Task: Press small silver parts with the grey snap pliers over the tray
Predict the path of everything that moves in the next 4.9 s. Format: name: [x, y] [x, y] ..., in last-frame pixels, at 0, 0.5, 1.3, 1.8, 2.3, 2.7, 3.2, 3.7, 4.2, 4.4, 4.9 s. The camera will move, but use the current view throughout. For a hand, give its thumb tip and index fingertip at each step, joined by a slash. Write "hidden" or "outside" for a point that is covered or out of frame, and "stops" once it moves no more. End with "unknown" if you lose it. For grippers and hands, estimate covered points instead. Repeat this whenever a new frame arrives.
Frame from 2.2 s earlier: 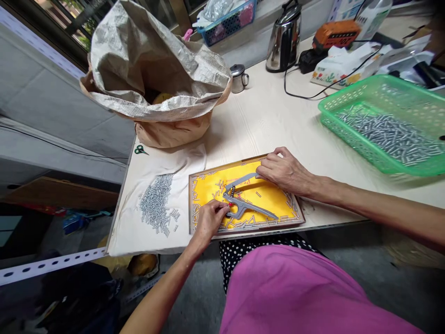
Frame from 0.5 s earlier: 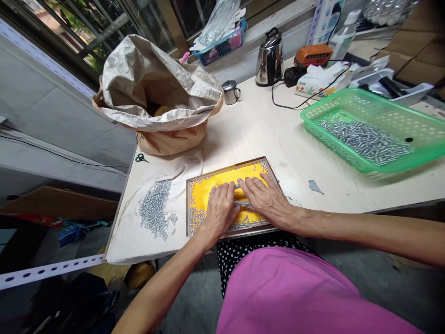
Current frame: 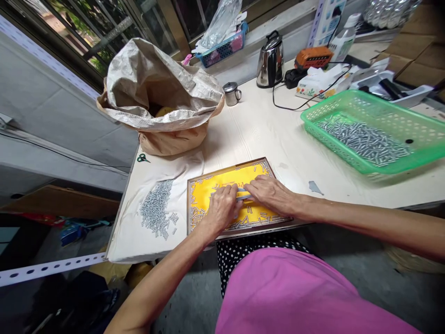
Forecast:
grey snap pliers: [242, 194] [237, 187] [237, 200] [234, 205] [234, 202] [233, 198] [233, 201] [232, 200] [236, 199] [239, 193] [235, 191]
left hand: [236, 201]/[237, 188] [243, 207]/[247, 204] [169, 225]/[172, 225] [223, 211]/[221, 211] [224, 210]/[223, 211] [223, 211]/[223, 212] [223, 210]/[223, 212] [223, 210]/[224, 213] [232, 201]/[232, 182] [235, 199]/[236, 187] [239, 203]/[244, 200]
right hand: [248, 194]/[248, 193] [256, 173]/[264, 174] [257, 180]/[266, 181] [249, 182]/[259, 182] [247, 178]/[256, 178] [241, 184]/[243, 174] [242, 208]/[235, 174] [245, 205]/[235, 179] [241, 197]/[232, 179] [246, 192]/[240, 188] [244, 191]/[243, 179]

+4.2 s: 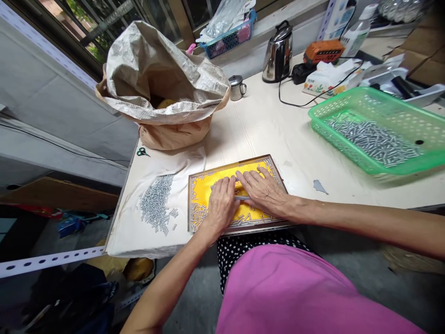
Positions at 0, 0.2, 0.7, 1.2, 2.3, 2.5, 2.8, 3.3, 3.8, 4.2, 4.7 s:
small silver part: hidden hidden hidden hidden hidden hidden [205, 202] [226, 208] [226, 208] [227, 208] hidden
left hand: [236, 197]/[237, 178] [239, 195]/[240, 183] [244, 199]/[248, 197] [181, 208]/[181, 209] [170, 212]/[174, 216] [170, 212]/[174, 214] [204, 205]/[204, 205] [229, 208]/[226, 211] [227, 210]/[227, 212] [228, 211]/[227, 213] [236, 208]/[234, 186]
right hand: [245, 193]/[237, 175] [250, 189]/[244, 185] [249, 187]/[249, 175] [264, 170]/[273, 170] [258, 181]/[265, 180] [256, 180]/[265, 180] [254, 178]/[263, 178] [251, 176]/[260, 178] [251, 216]/[246, 178] [254, 207]/[245, 181] [250, 203]/[239, 182]

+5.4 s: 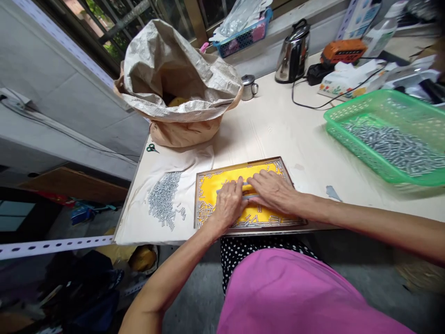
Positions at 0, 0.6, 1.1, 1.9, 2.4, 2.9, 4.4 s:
small silver part: hidden hidden hidden [195, 200] [233, 205] [233, 206] hidden
left hand: [247, 196]/[244, 181] [201, 191]/[201, 189] [176, 207]/[179, 211] [196, 202]/[197, 202] [232, 206]/[233, 209] [233, 207]/[233, 209] [243, 201]/[243, 180]
right hand: [251, 194]/[253, 187] [274, 168]/[279, 170] [271, 173]/[277, 175] [263, 177]/[272, 178] [261, 177]/[269, 178] [258, 175]/[265, 175] [252, 199]/[243, 180]

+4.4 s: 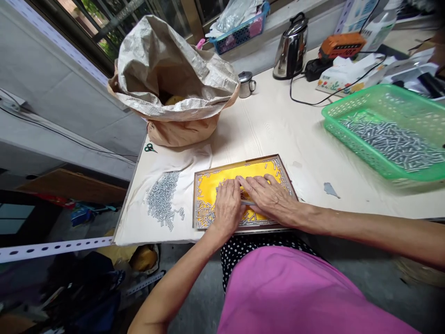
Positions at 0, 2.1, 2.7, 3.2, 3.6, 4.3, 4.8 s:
small silver part: hidden hidden [194, 192] [230, 202] stops
left hand: [241, 200]/[241, 179] [171, 196]/[172, 200] [195, 196]/[195, 194] [233, 203]/[229, 206] [231, 203]/[229, 206] [230, 205]/[228, 208] [232, 207]/[229, 213]

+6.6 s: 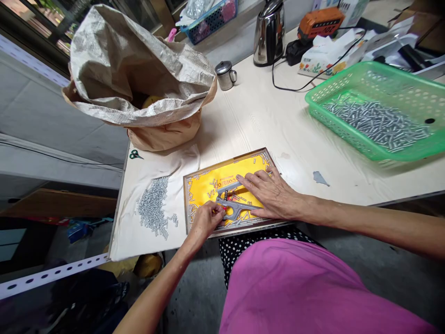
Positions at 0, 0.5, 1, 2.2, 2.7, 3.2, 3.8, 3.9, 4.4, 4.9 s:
grey snap pliers: [234, 201] [234, 201] [233, 199] [238, 190] [236, 189] [233, 195] stops
left hand: [225, 212]/[222, 216] [225, 212]/[223, 217] [224, 209]/[221, 201] [242, 203]/[245, 197] [169, 210]/[174, 206] [161, 208]/[165, 212] [220, 206]/[219, 207] [221, 206]/[220, 207] [225, 205]/[221, 210] [226, 206]/[220, 209]
right hand: [248, 210]/[239, 178] [248, 205]/[240, 176] [245, 199]/[236, 181] [248, 174]/[251, 175] [256, 166]/[265, 167] [251, 174]/[262, 174] [243, 175]/[252, 174] [243, 175]/[252, 173] [243, 174]/[251, 174] [239, 184]/[240, 170]

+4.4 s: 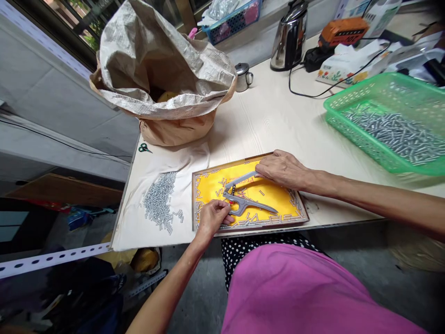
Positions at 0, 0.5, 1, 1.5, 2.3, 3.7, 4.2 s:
grey snap pliers: [242, 196] [241, 194] [242, 197] [241, 196] [249, 184] [248, 194] [248, 195]
left hand: [234, 205]/[229, 209] [234, 205]/[228, 208] [231, 207]/[229, 209] [229, 206]/[229, 208] [246, 187]/[243, 179] [168, 201]/[170, 205] [218, 203]/[218, 201]
right hand: [256, 175]/[263, 175] [251, 184]/[252, 170] [253, 205]/[245, 172] [256, 200]/[246, 177] [258, 180]/[257, 184] [262, 173]/[268, 170] [259, 172]/[267, 171]

